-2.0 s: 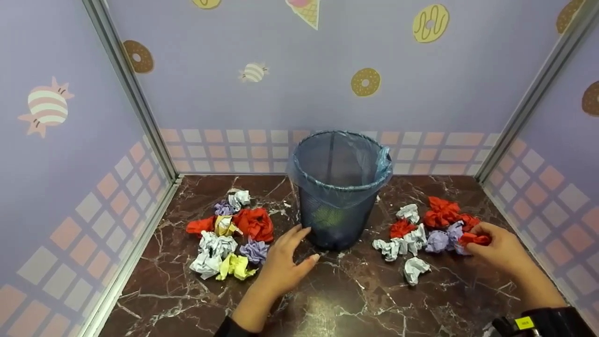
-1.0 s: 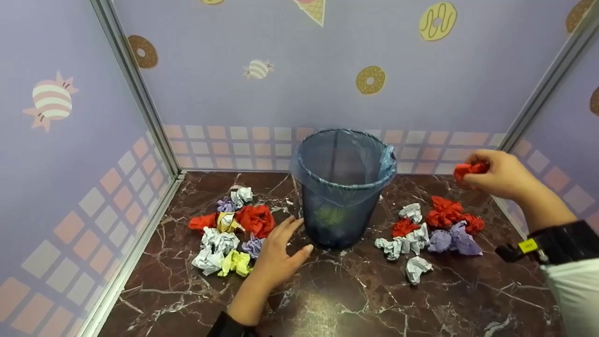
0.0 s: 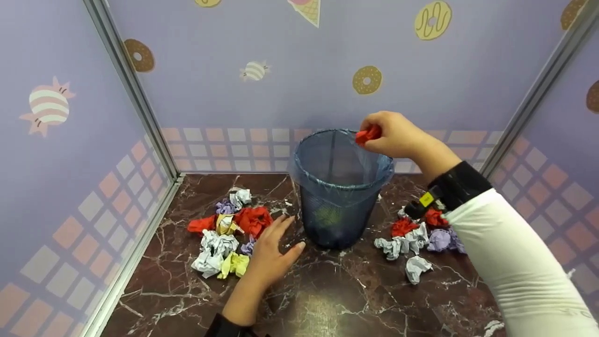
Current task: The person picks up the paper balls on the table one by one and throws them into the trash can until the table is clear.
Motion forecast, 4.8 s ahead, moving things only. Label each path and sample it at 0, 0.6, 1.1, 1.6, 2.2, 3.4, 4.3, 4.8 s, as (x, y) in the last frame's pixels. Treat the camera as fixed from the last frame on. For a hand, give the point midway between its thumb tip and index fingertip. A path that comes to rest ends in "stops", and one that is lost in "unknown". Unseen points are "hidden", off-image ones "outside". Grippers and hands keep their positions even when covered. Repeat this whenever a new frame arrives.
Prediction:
red crumpled paper ball: (368, 135) (337, 134) hidden hidden hidden hidden hidden hidden
left hand: (296, 226) (295, 226) (296, 226) (298, 227) (311, 234) (325, 245) (322, 243) (320, 242)
right hand: (361, 138) (332, 137) (327, 140) (360, 154) (424, 193) (406, 261) (403, 264) (408, 268)

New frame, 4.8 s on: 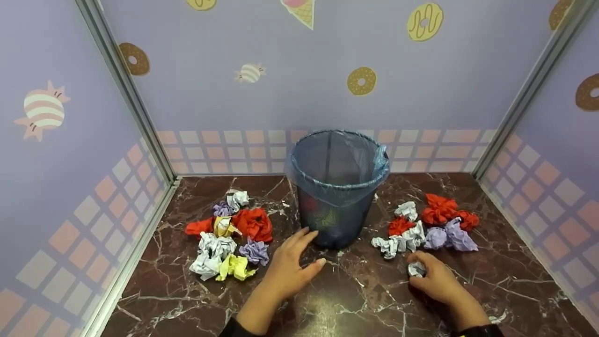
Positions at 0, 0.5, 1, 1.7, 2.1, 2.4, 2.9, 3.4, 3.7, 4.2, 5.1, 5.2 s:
white crumpled paper ball: (416, 270) (417, 268) (423, 265) (443, 206) (424, 158) (396, 141) (358, 130) (341, 126) (338, 163) hidden hidden hidden
left hand: (318, 242) (317, 241) (320, 242) (301, 230) (278, 219) (266, 216) unknown
right hand: (406, 267) (407, 265) (411, 261) (429, 204) (410, 158) (383, 142) (347, 130) (331, 128) (322, 129) (335, 134) (411, 161) (423, 171)

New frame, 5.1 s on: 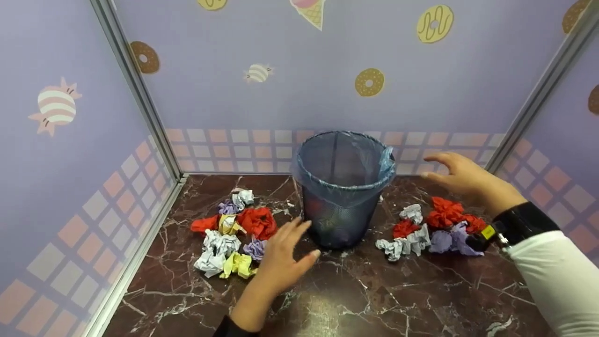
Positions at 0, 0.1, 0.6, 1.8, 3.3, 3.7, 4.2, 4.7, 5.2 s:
purple crumpled paper ball: (463, 241) (463, 241) (463, 241) (461, 245) (463, 243) (462, 243) (463, 244) (478, 220) (472, 179)
left hand: (311, 233) (324, 242) (350, 267) (344, 261) (339, 258) unknown
right hand: (418, 163) (430, 174) (449, 223) (452, 246) (455, 243) (453, 242) (455, 244) (463, 222) (456, 182)

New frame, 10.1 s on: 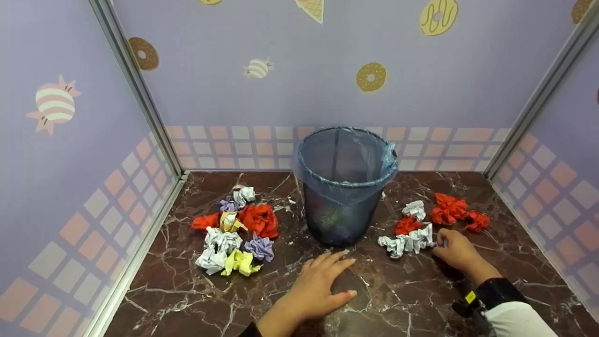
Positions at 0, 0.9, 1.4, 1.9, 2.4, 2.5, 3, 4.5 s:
purple crumpled paper ball: (442, 242) (450, 241) (452, 240) (453, 240) (453, 240) (453, 239) (464, 206) hidden
left hand: (352, 272) (348, 266) (347, 266) (346, 265) (346, 263) (345, 262) (333, 249) unknown
right hand: (435, 244) (439, 241) (440, 241) (441, 240) (442, 240) (441, 239) (449, 207) unknown

